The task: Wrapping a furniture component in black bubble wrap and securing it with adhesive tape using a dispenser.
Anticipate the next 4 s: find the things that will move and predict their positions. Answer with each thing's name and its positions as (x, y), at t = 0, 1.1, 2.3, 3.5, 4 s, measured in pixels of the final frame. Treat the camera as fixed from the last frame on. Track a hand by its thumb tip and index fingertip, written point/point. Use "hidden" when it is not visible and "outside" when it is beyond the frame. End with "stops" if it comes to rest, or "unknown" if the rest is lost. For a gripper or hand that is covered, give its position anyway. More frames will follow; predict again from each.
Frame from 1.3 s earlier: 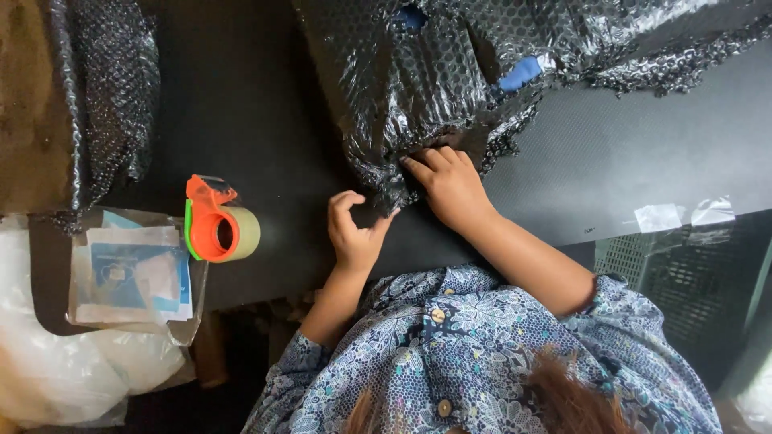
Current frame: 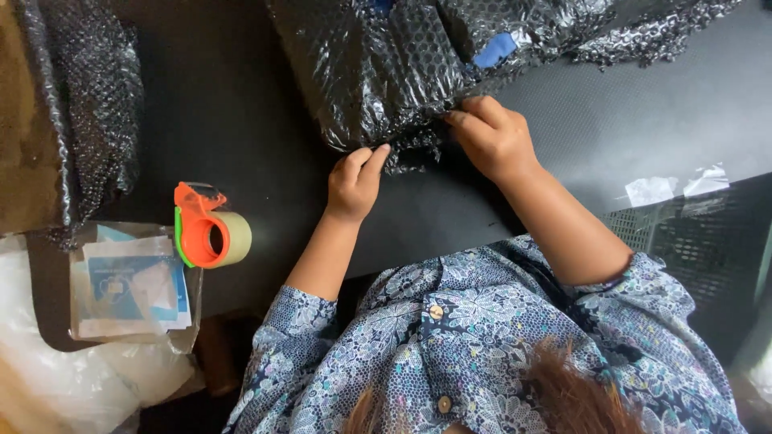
black bubble wrap sheet around furniture component: (413, 63) (430, 66) (433, 66) (438, 62) (446, 65)
left hand: (378, 153)/(387, 143) (379, 146)/(368, 159) (384, 148)/(376, 158) (389, 151)/(379, 160) (392, 152)/(403, 155)
right hand: (457, 115)/(448, 120) (493, 134)/(507, 126) (472, 130)/(471, 129) (436, 157)/(435, 149) (432, 144)/(433, 146)

